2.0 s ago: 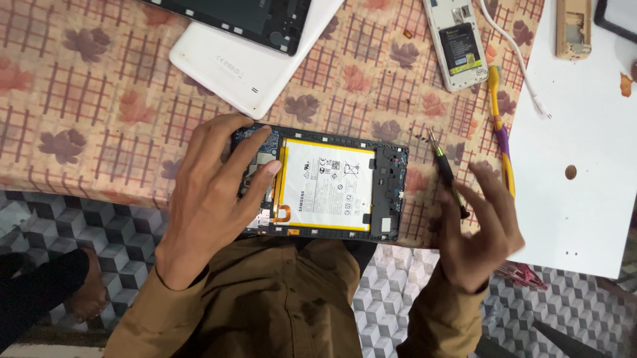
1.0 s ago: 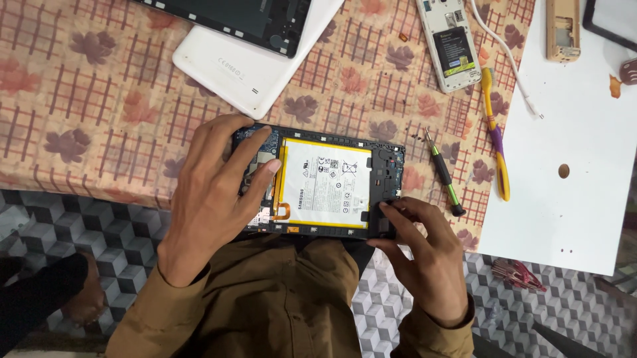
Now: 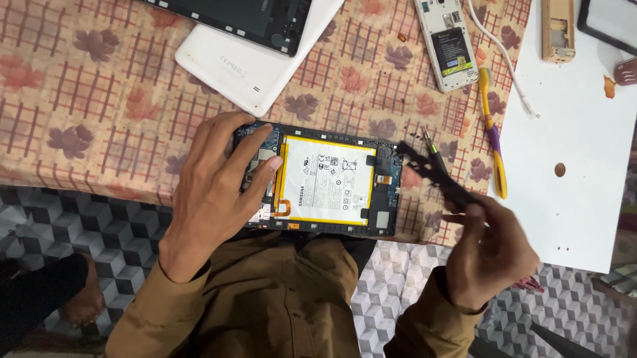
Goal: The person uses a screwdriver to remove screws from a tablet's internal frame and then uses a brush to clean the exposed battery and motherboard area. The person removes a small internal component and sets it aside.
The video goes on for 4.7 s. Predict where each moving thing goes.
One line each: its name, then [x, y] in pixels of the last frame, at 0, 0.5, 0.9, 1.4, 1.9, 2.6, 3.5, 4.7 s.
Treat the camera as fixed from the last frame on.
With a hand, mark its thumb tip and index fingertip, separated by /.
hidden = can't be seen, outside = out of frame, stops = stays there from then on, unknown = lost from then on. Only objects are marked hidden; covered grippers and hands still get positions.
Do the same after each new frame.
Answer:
black plastic speaker module: [438, 176] [406, 180] [373, 174] [360, 150] [349, 112] [400, 158] [370, 119] [374, 139]
yellow and purple toothbrush: [493, 132] [493, 132] [493, 132] [493, 132] [502, 123] [481, 173] [479, 137] [406, 154]
left hand: [277, 160]/[264, 129] [279, 167]/[272, 128] [342, 219]/[354, 149] [337, 164]/[356, 126] [327, 132]/[330, 90] [375, 173]/[391, 140] [368, 75]/[431, 85] [380, 64]/[427, 128]
right hand: [476, 202]/[473, 195] [437, 204]/[453, 183] [415, 194]/[430, 171] [485, 168]/[494, 160] [511, 129]/[510, 110] [433, 160]/[439, 140] [466, 141]/[473, 109] [417, 147]/[421, 153]

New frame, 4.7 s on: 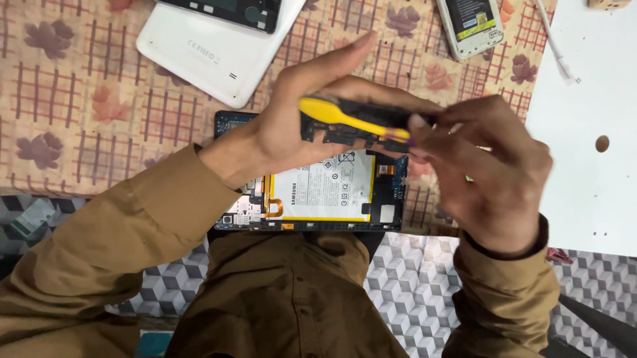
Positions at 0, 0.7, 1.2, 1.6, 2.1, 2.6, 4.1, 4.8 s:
black plastic speaker module: [366, 124] [358, 115] [356, 104] [356, 122] [355, 160] [365, 118] [343, 70] [367, 113]
yellow and purple toothbrush: [410, 138] [403, 131] [386, 141] [468, 124] [447, 104] [410, 190] [379, 172] [379, 166]
left hand: [357, 29]/[433, 108] [322, 4]/[427, 100] [336, 24]/[439, 80] [344, 87]/[345, 98] [388, 134]/[408, 42] [373, 55]/[397, 1] [309, 12]/[402, 45] [320, 49]/[415, 103]
right hand: [421, 132]/[426, 138] [415, 128]/[416, 132] [401, 144]/[402, 142] [473, 120]/[470, 124] [453, 105]/[450, 87] [409, 195]/[416, 192] [382, 184]/[389, 178] [379, 178]/[386, 178]

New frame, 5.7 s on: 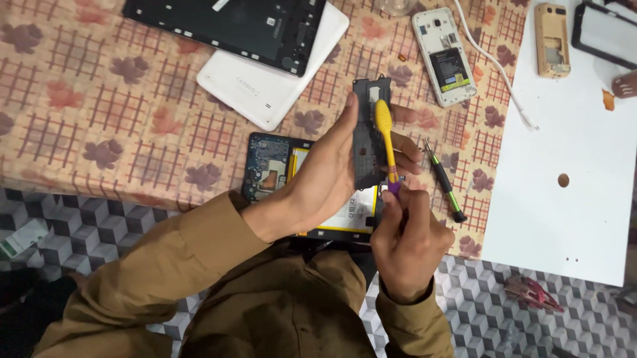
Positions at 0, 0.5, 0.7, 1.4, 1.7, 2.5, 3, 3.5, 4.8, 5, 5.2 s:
black plastic speaker module: [371, 133] [361, 112] [358, 94] [356, 76] [348, 77] [356, 92] [362, 96] [359, 116] stops
yellow and purple toothbrush: [394, 185] [428, 190] [504, 181] [490, 157] [443, 93] [455, 133] [468, 143] [463, 153] [493, 166] [484, 165] [482, 167]
left hand: [346, 93]/[416, 119] [349, 71]/[401, 102] [377, 100]/[379, 108] [361, 85]/[380, 37] [353, 85]/[372, 44] [354, 99]/[376, 73] [357, 104]/[384, 79] [363, 121]/[373, 105] [365, 129]/[376, 107] [367, 129]/[376, 107] [372, 128]/[380, 103]
right hand: [392, 194]/[396, 194] [433, 198]/[432, 200] [505, 187]/[503, 191] [494, 164]/[494, 159] [459, 102]/[452, 95] [463, 141]/[461, 128] [476, 152]/[474, 142] [476, 161]/[472, 149] [498, 172]/[499, 169] [487, 176]/[494, 170] [479, 177]/[495, 168]

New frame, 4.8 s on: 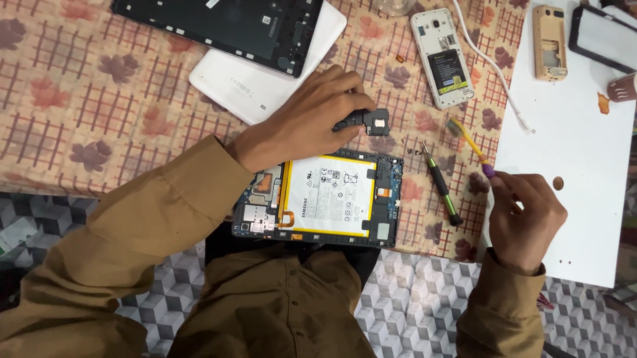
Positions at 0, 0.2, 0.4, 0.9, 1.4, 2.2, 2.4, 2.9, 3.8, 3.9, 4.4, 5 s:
yellow and purple toothbrush: [489, 170] [479, 169] [477, 171] stops
left hand: [358, 133]/[369, 110] [359, 133]/[369, 110] [365, 132]/[373, 106] [307, 214]/[321, 167] [284, 256]/[306, 184] [287, 251]/[304, 183] stops
right hand: [493, 177]/[495, 174] [482, 180]/[489, 174] [474, 181]/[490, 172] [401, 205]/[404, 195] [384, 192]/[392, 186] [372, 191]/[380, 185] [372, 203]/[375, 176] [386, 215]/[396, 180] [385, 224]/[398, 184] [389, 222]/[398, 184] [398, 215]/[401, 191] [397, 188]/[400, 169]

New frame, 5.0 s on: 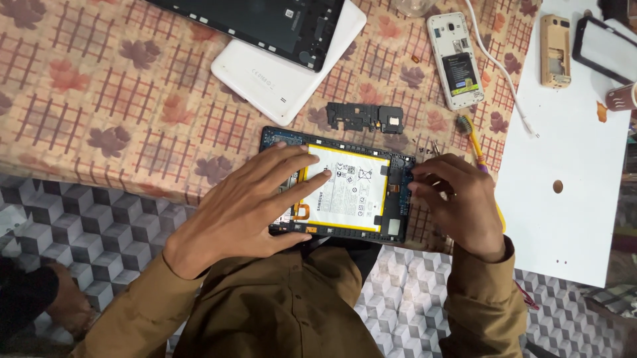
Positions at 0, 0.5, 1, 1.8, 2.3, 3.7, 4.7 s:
small blue circuit board: [406, 187] [407, 186] [407, 188] [412, 191] [421, 211] [439, 121] [439, 121]
left hand: [302, 241]/[325, 178] [303, 242]/[324, 177] [303, 245]/[326, 173] [299, 246]/[323, 174] [300, 242]/[323, 175] [293, 241]/[316, 176] [298, 221]/[291, 208]
right hand: [412, 185]/[415, 167] [419, 183]/[415, 168] [415, 200]/[421, 187] [409, 224]/[410, 209] [426, 197]/[420, 191] [397, 212]/[406, 187] [396, 219]/[398, 183]

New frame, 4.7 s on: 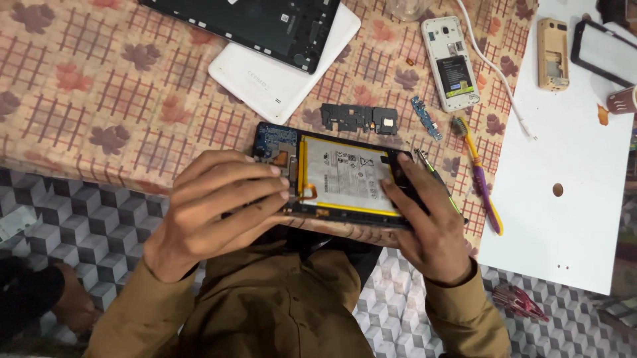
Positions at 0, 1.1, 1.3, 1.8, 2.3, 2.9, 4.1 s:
opened tablet with exposed white battery: [333, 177] [347, 159] [356, 151] [362, 142] [362, 152] [384, 150] [383, 153]
left hand: [289, 216]/[282, 202] [311, 155]/[312, 155] [317, 143]/[327, 144] [325, 143]/[336, 138] [352, 158]/[338, 136] [360, 124]/[344, 105] [352, 118]/[344, 109]
right hand: [388, 217]/[388, 180] [394, 182]/[409, 169] [404, 170]/[426, 169] [413, 164]/[430, 170] [389, 183]/[427, 164] [450, 176]/[478, 174] [436, 186]/[463, 177]

